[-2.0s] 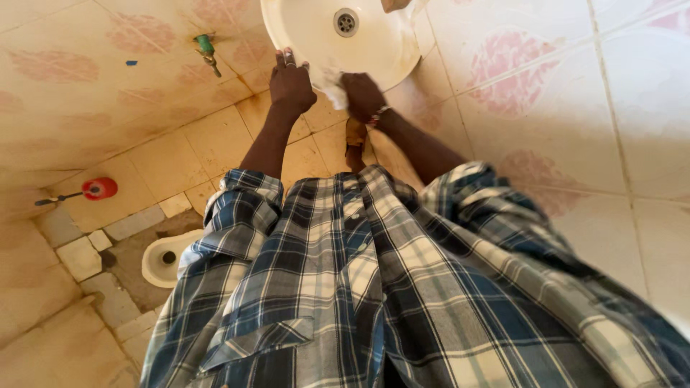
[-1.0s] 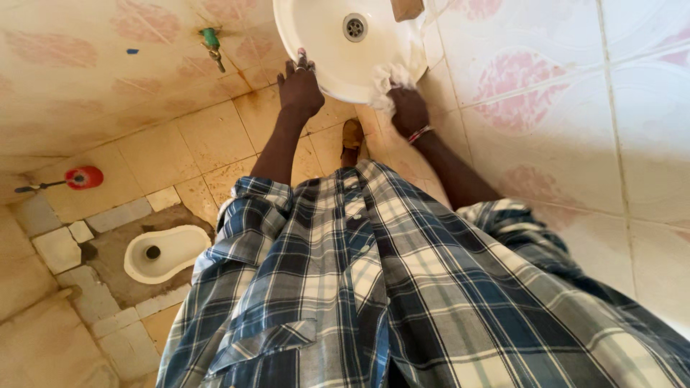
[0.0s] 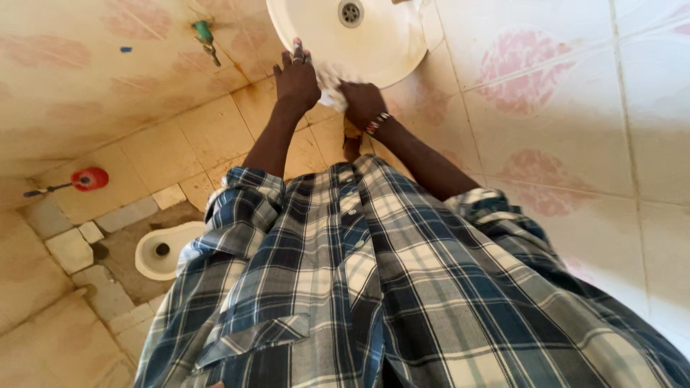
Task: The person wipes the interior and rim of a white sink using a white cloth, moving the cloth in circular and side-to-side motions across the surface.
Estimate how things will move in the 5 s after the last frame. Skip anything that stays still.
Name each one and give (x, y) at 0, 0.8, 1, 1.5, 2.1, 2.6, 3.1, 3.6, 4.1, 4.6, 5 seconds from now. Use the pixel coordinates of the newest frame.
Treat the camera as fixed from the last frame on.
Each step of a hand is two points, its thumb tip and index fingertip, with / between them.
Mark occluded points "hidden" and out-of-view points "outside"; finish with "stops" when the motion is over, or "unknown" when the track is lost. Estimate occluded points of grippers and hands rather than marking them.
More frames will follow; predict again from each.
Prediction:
white cloth: (332, 86) (399, 52) (402, 40) (329, 75) (357, 61) (356, 67) (347, 64) (337, 6) (308, 5) (322, 41) outside
left hand: (309, 83)/(303, 50) (305, 87)/(304, 55) (305, 86)/(304, 53) (306, 87)/(304, 57) (305, 85)/(304, 54) (304, 86)/(304, 54) (301, 84)/(301, 58) (302, 88)/(298, 60) (305, 93)/(295, 61) (306, 92)/(302, 62) (307, 94)/(305, 65)
right hand: (350, 103)/(343, 90) (391, 78)/(390, 72) (399, 64)/(398, 57) (346, 76)/(341, 63) (368, 67)/(364, 62) (369, 73)/(370, 70) (364, 73)/(367, 73) (331, 44)/(329, 9) (318, 43)/(300, 7) (334, 57)/(338, 52) (314, 25)/(306, 6)

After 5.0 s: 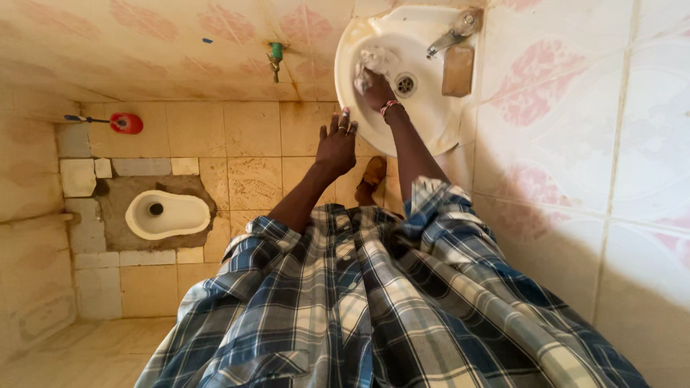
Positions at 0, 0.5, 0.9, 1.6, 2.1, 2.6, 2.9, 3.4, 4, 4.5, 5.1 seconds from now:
white cloth: (371, 64) (421, 66) (377, 112) (424, 103) (417, 103) (384, 129) (407, 153) (371, 129) (358, 93) (393, 145) (365, 39)
left hand: (345, 149)/(352, 123) (348, 149)/(354, 120) (352, 151)/(357, 121) (355, 152)/(358, 122) (354, 154)/(359, 126) (356, 151)/(358, 127) (355, 151)/(356, 130) (355, 145)/(358, 121) (357, 144)/(348, 115) (345, 128)/(337, 114) (338, 124)/(332, 117)
right hand: (371, 88)/(369, 69) (396, 86)/(405, 74) (379, 104)/(385, 111) (405, 122)/(409, 113) (401, 122)/(405, 112) (390, 134)/(391, 132) (407, 158)/(403, 149) (380, 142)/(383, 121) (356, 99)/(364, 84) (400, 160)/(386, 149) (348, 70)/(360, 43)

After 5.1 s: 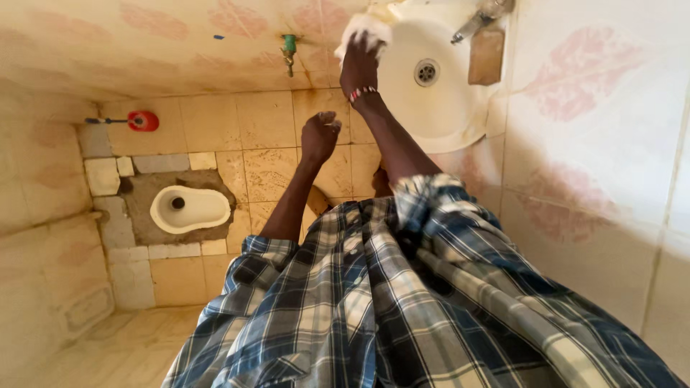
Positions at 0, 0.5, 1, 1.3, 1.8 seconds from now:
white cloth: (363, 31) (378, 149) (368, 41) (343, 111) (397, 134)
left hand: (337, 122)/(331, 114) (340, 114)/(341, 110) (326, 122)/(325, 117) (327, 118)/(325, 111) (361, 128)/(339, 103)
right hand: (347, 65)/(357, 36) (385, 169)/(375, 154) (355, 73)/(356, 55) (351, 136)/(347, 121) (404, 144)/(404, 129)

